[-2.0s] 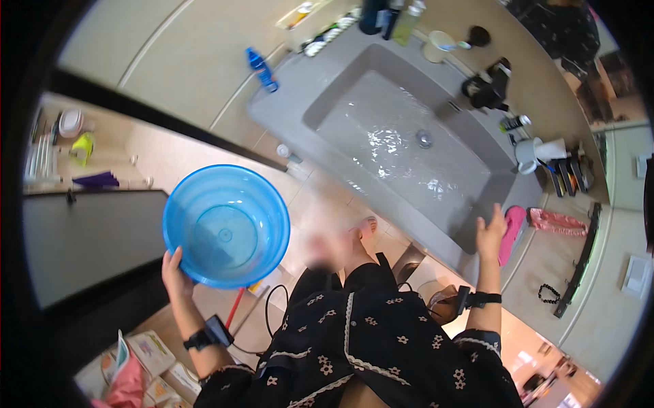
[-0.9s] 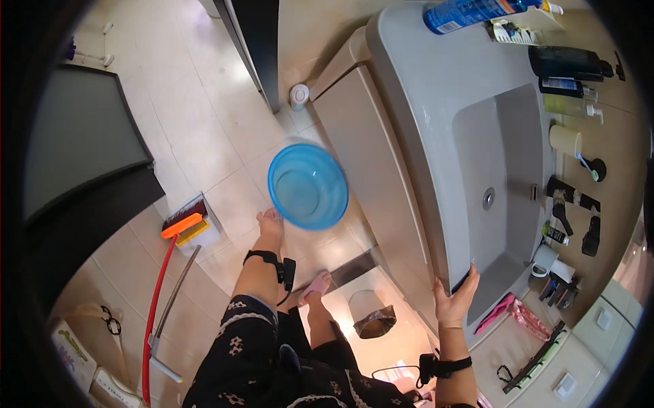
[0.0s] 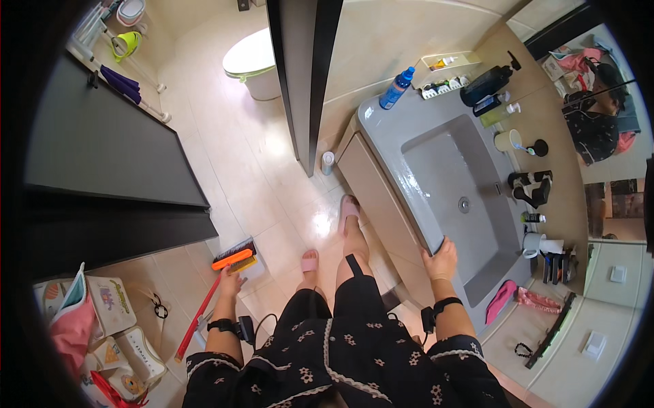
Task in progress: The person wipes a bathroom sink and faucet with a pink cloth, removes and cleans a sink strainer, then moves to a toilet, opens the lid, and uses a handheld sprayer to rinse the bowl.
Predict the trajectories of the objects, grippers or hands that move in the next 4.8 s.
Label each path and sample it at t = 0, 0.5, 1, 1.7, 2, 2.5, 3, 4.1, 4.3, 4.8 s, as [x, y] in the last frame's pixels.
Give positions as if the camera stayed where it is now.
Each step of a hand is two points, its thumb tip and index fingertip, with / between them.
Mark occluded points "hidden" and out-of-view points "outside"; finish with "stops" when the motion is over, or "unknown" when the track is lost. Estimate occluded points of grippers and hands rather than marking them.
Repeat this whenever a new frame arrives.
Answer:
pink cloth: [501, 301] [501, 301] [501, 301] [522, 272] [518, 266] [520, 271] [520, 261] [518, 212] [518, 251] [515, 227]
white mug with toothbrush and toothpaste: [532, 245] [532, 245] [532, 245] [532, 245] [532, 245] [532, 245] [533, 244] [498, 224] [505, 227] [532, 240]
left hand: [239, 273]/[231, 266] [213, 246]/[207, 238] [336, 182]/[339, 164] [408, 192]/[401, 191] [401, 189]/[394, 190] [503, 246]/[510, 241] [523, 252]/[516, 257] [466, 221]/[452, 232] [471, 225]/[457, 235] [501, 231]/[490, 238]
right hand: [426, 251]/[447, 237] [420, 248]/[441, 236] [441, 258]/[463, 244] [516, 266]/[522, 269] [507, 268]/[517, 264] [508, 271]/[517, 274] [515, 261]/[523, 262] [507, 221]/[514, 214] [515, 255]/[523, 253] [507, 238]/[508, 230]

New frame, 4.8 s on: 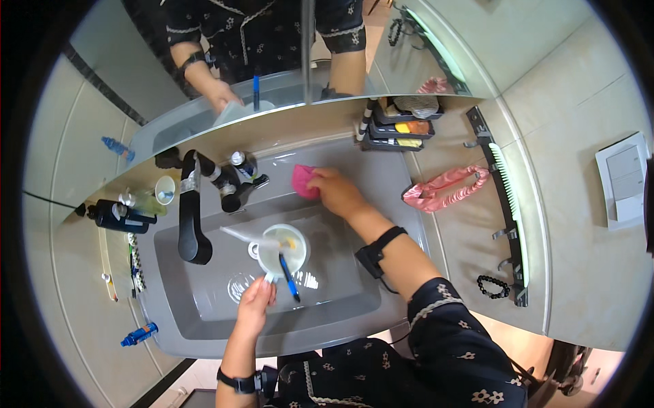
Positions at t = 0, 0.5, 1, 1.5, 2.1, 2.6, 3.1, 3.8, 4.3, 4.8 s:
pink cloth: [306, 181] [385, 166] [387, 165] [384, 164] [384, 164] [381, 163] [390, 164] [381, 165] [367, 167] [281, 164]
white mug with toothbrush and toothpaste: [282, 250] [339, 152] stops
small dark bottle with white cap: [243, 165] [243, 165] [243, 165] [255, 157] [312, 145] stops
small dark clip: hidden hidden [289, 191] [293, 178] [297, 162] [291, 174] [395, 136] hidden hidden hidden
left hand: [265, 280]/[273, 295] [332, 169]/[339, 185] [304, 189]/[283, 179] [267, 161]/[243, 161] [303, 167]/[291, 147] [287, 180]/[284, 170] [387, 136]/[383, 128] [366, 124]/[367, 110] [253, 296]/[254, 292] [242, 324]/[239, 323]
right hand: [323, 191]/[311, 186] [379, 185]/[387, 169] [385, 184]/[391, 168] [381, 183]/[387, 166] [382, 184]/[388, 168] [379, 182]/[384, 166] [377, 182]/[385, 166] [376, 183]/[382, 166] [372, 185]/[366, 169] [289, 178]/[288, 157]

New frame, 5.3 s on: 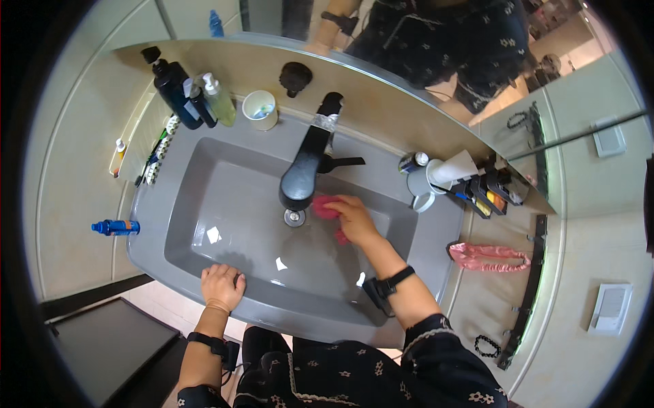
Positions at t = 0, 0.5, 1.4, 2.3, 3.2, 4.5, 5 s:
pink cloth: [328, 208] [336, 159] [246, 128] [201, 140] [252, 116] [198, 113] [198, 113]
cream cup with blue toothbrush: [260, 109] [260, 109] [242, 98] [161, 181] [147, 69] stops
light green pump bottle: [220, 102] [220, 102] [220, 102] [220, 102] [220, 102] [218, 105] [257, 104]
left hand: [241, 275]/[236, 275] [242, 275]/[239, 277] [266, 134]/[241, 99] [169, 203]/[164, 196] [155, 79]/[148, 73] [207, 142]/[195, 118] [178, 195]/[173, 174]
right hand: [338, 210]/[327, 202] [339, 181]/[334, 165] [290, 166]/[277, 148] [256, 165]/[241, 149] [287, 149]/[290, 123] [235, 126]/[253, 91] [268, 115]/[292, 98]

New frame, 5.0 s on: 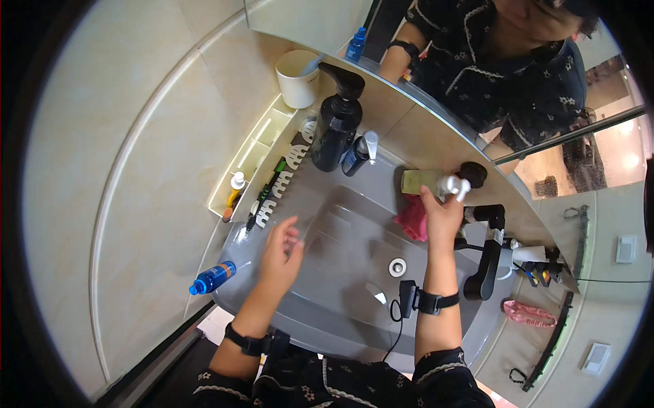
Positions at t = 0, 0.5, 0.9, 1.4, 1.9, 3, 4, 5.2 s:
pink cloth: [413, 218] [413, 218] [413, 218] [404, 179] [378, 173] [345, 198] [352, 149] [351, 169]
light green pump bottle: [429, 184] [441, 195] [454, 195] stops
large dark pump bottle: [335, 130] [335, 130] [335, 130] [335, 130] [341, 105] [290, 225] [250, 285] [233, 297]
small dark pump bottle with blue label: [358, 155] [358, 155] [358, 155] [358, 155] [358, 155] [319, 254] [287, 317] [273, 325]
left hand: [299, 245]/[294, 220] [271, 297]/[273, 285] [268, 299]/[272, 289] [303, 259]/[295, 237] [370, 150]/[369, 113] [306, 254]/[288, 234] [269, 329]/[251, 311] [254, 337]/[241, 325]
right hand: [424, 188]/[446, 176] [432, 199]/[452, 189] [442, 199]/[470, 193] [397, 190]/[410, 172] [371, 187]/[373, 165] [348, 206]/[338, 194] [353, 160]/[350, 143] [353, 227]/[349, 205]

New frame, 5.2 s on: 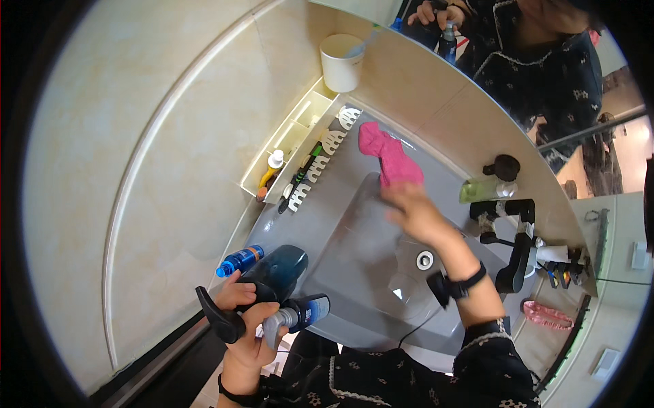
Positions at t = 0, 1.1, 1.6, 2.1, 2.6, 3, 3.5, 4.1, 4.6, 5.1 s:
pink cloth: [389, 158] [368, 269] [402, 268] [404, 252] [433, 180] [362, 178] [404, 244] [420, 260] [435, 201] [431, 185]
large dark pump bottle: [266, 280] [294, 244] [381, 112] [385, 104] stops
small dark pump bottle with blue label: [304, 312] [341, 261] [400, 130] [394, 144] [408, 130] [417, 161] [414, 158] [415, 130] [415, 135] [423, 142]
left hand: [287, 324]/[274, 310] [328, 254]/[319, 233] [413, 106]/[407, 89] [408, 128]/[415, 114] [404, 136]/[423, 109] [321, 251]/[320, 224] [411, 182]/[423, 165] [412, 146]/[409, 121] [346, 237]/[340, 211] [284, 285]/[284, 274]
right hand: [389, 216]/[386, 194] [381, 273]/[373, 265] [414, 272]/[412, 263] [415, 257]/[412, 247] [434, 190]/[442, 175] [377, 184]/[369, 170] [415, 251]/[407, 237] [430, 264]/[424, 251] [448, 201]/[445, 186] [435, 164]/[440, 154]

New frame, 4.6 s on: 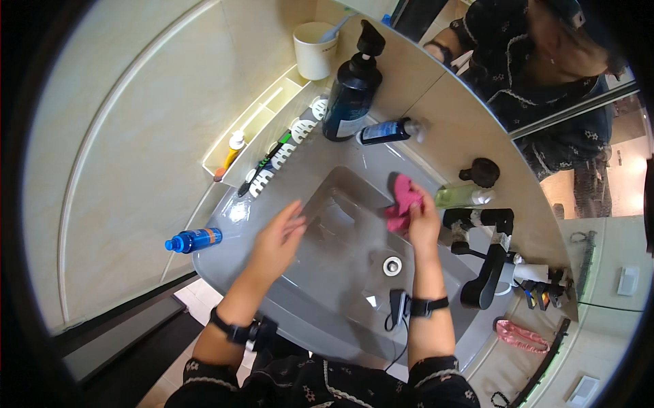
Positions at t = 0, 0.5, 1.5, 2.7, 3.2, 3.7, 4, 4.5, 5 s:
pink cloth: [403, 202] [400, 186] [350, 153] [357, 161] [357, 160] [317, 166] [243, 267] [251, 262] [280, 267]
blue spray bottle: [194, 240] [194, 240] [194, 240] [194, 240] [194, 240] [194, 240] [194, 240] [163, 265] [226, 145]
left hand: [300, 230]/[297, 203] [236, 274]/[238, 262] [242, 276]/[238, 263] [242, 276]/[238, 262] [242, 277]/[238, 263] [244, 275]/[239, 262] [221, 274]/[203, 265] [189, 265]/[165, 246] [259, 156]/[239, 118]
right hand: [416, 203]/[414, 187] [406, 164]/[413, 155] [351, 168]/[359, 148] [364, 172]/[357, 149] [360, 171]/[359, 154] [322, 181]/[320, 160] [265, 266]/[246, 255] [227, 272]/[213, 261] [297, 275]/[280, 264]

